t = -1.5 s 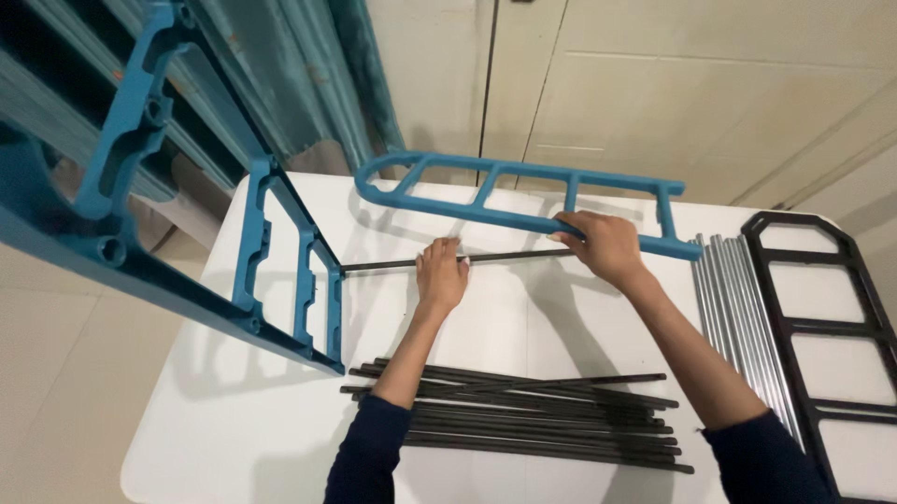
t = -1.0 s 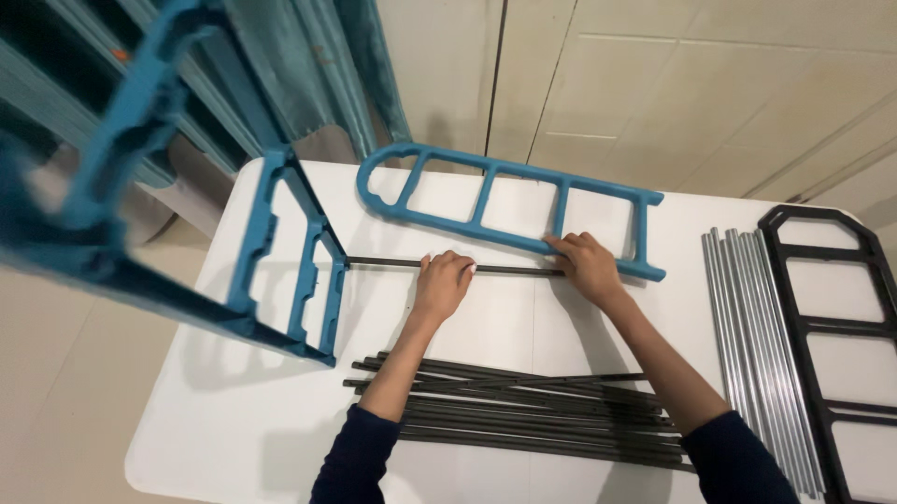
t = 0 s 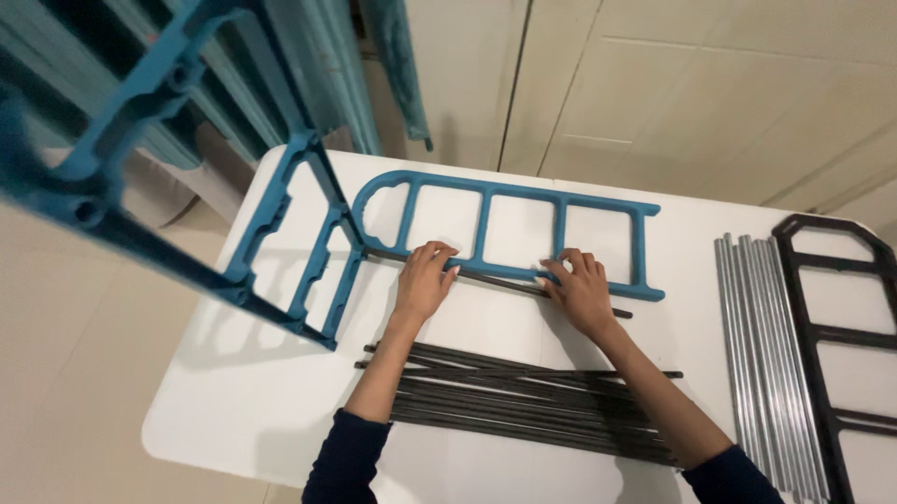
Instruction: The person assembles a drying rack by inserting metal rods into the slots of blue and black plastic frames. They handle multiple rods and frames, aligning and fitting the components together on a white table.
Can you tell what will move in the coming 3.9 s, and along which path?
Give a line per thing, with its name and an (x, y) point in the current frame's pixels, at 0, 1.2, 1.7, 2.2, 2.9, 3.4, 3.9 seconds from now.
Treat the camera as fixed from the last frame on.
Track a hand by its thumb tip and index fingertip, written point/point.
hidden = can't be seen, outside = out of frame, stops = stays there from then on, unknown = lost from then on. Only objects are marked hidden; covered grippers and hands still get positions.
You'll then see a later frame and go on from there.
blue plastic side frame: (210, 182) (244, 175) (208, 164) (252, 163) (259, 168) (241, 169) (240, 172)
single black rod: (493, 281) (529, 293) (543, 290) (549, 304) (538, 313) (545, 306) (559, 295)
left hand: (455, 270)/(454, 254) (375, 265)/(366, 244) (379, 267)/(370, 244) stops
right hand: (544, 283)/(545, 262) (401, 257)/(394, 243) (398, 257)/(402, 252) (397, 261)/(400, 262) (410, 263)/(411, 261) stops

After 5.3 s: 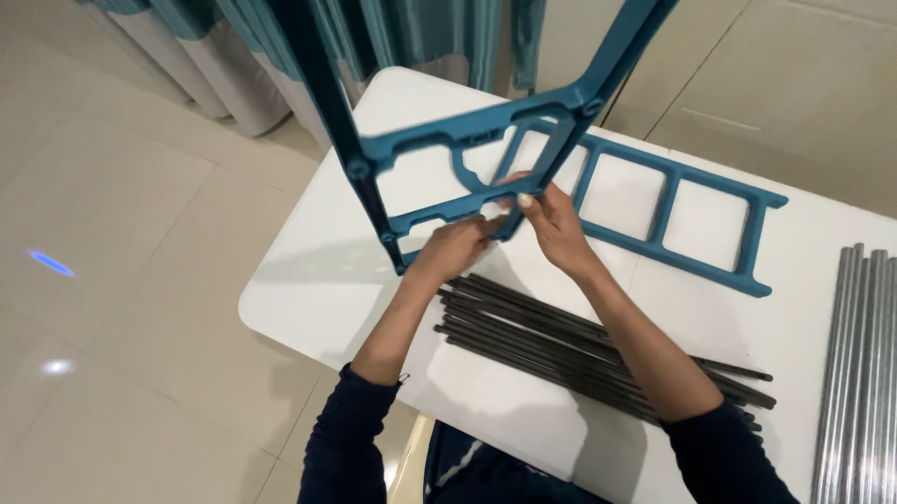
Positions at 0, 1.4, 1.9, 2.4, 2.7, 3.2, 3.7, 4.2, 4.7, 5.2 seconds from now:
blue plastic side frame: (621, 199) (621, 199) (621, 199) (621, 199) (621, 199) (580, 192) (489, 157) (478, 149) (488, 148) (488, 148)
blue plastic side frame: (469, 126) (685, 199) (669, 157) (610, 194) (605, 197) (569, 190) (489, 155) (479, 144) (490, 141) (490, 141)
left hand: (487, 244)/(507, 220) (679, 186)/(721, 123) (620, 177)/(637, 134) (568, 238)/(583, 212) (561, 246)/(576, 219) (523, 230)/(536, 208) (451, 198)/(454, 175) (446, 188)/(453, 161) (512, 250)/(517, 215) (549, 384)/(575, 318)
right hand: (521, 197)/(509, 181) (793, 228)/(802, 241) (734, 214)/(766, 201) (651, 260)/(670, 252) (644, 273)/(663, 255) (604, 260)/(620, 244) (525, 222)/(533, 205) (526, 210)/(528, 189) (552, 266)/(560, 229) (587, 392)/(597, 323)

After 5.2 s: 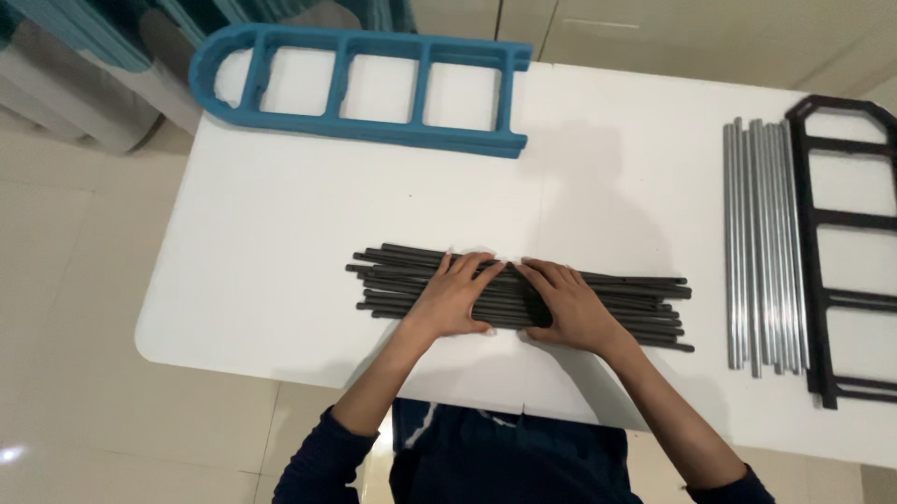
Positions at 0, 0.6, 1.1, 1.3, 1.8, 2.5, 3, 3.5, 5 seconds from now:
bundle of black rods: (516, 297) (513, 298) (516, 239) (525, 195) (564, 71) (589, 65) (606, 34) (530, 55) (362, 172)
left hand: (491, 337)/(502, 263) (496, 311)/(501, 282) (481, 246)/(493, 187) (507, 212)/(486, 142) (641, 89)/(618, 21) (682, 71)/(656, 21) (720, 27)/outside (597, 24)/(578, 18) (335, 186)/(287, 181)
right hand: (527, 335)/(522, 263) (522, 317)/(522, 281) (529, 265)/(540, 239) (544, 238)/(556, 211) (544, 173)/(557, 145) (529, 133)/(553, 101) (531, 118)/(543, 107) (483, 177)/(496, 153) (391, 195)/(398, 160)

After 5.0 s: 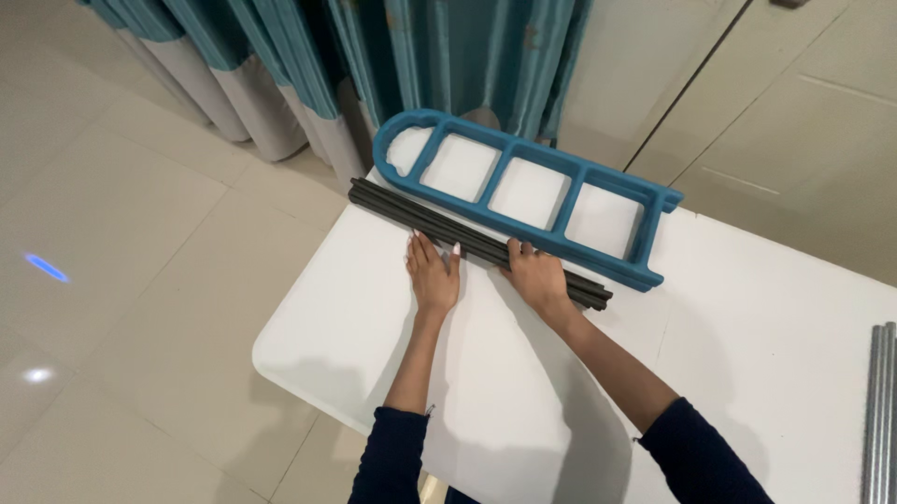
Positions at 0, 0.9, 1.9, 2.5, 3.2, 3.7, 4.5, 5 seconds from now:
right hand: (501, 272)/(519, 245) (506, 279)/(494, 247) (511, 281)/(503, 252) (503, 275)/(496, 259) (499, 262)/(499, 252) (496, 256)/(497, 246) (495, 288)/(498, 259) (483, 289)/(490, 259)

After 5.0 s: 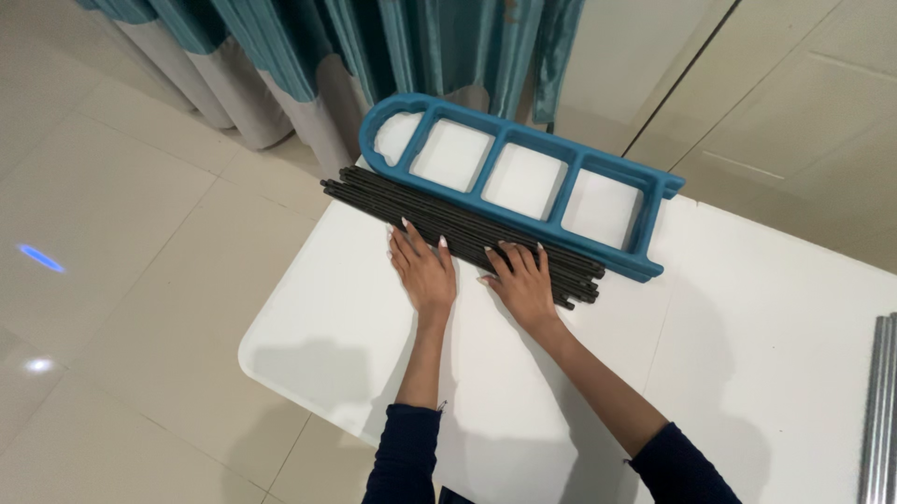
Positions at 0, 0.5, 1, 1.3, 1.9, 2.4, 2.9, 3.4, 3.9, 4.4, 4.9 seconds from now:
left hand: (442, 240)/(404, 221) (481, 264)/(459, 231) (624, 295)/(626, 259) (729, 349)/(747, 312) (893, 487)/outside outside outside outside outside (853, 321)/(893, 294) outside
right hand: (484, 280)/(490, 249) (517, 290)/(527, 258) (636, 308)/(659, 280) (755, 362)/(791, 339) outside outside outside outside outside outside (874, 350)/(883, 331)

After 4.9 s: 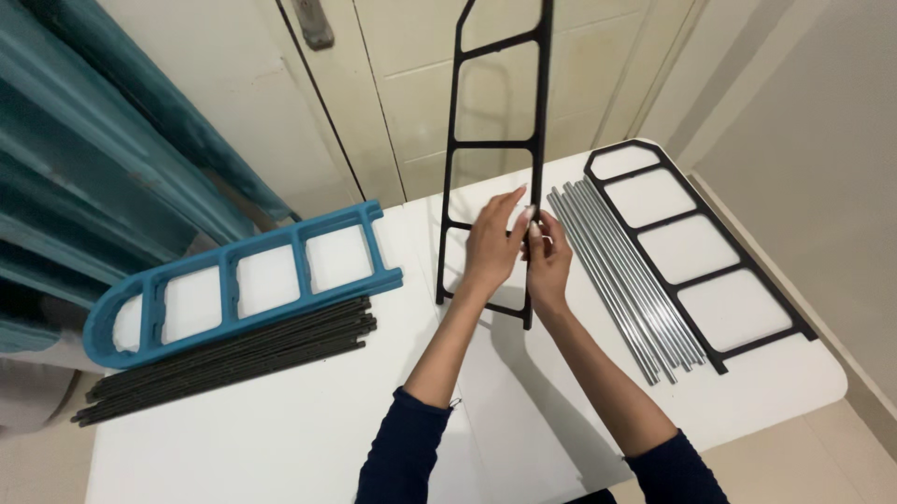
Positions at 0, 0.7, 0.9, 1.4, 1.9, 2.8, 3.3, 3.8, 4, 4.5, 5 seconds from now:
black plastic side frame: (495, 147) (481, 144) (477, 159) (451, 227) (430, 278) (449, 316) (443, 316) (426, 331) stops
left hand: (528, 212)/(523, 187) (514, 208)/(518, 198) (511, 225)/(508, 214) (521, 293)/(517, 303) (473, 309)/(462, 273) (478, 363)/(482, 358) (493, 341)/(488, 315) (533, 303)/(520, 274) (525, 309)/(515, 281) (521, 312)/(513, 286) (514, 313)/(510, 291)
right hand: (534, 228)/(534, 212) (523, 250)/(525, 227) (524, 266)/(520, 253) (526, 304)/(525, 300) (517, 331)/(519, 321) (525, 343)/(530, 330) (535, 322)/(557, 292) (543, 329)/(556, 302) (554, 330)/(556, 307) (595, 305)/(603, 288) (595, 305)/(605, 293)

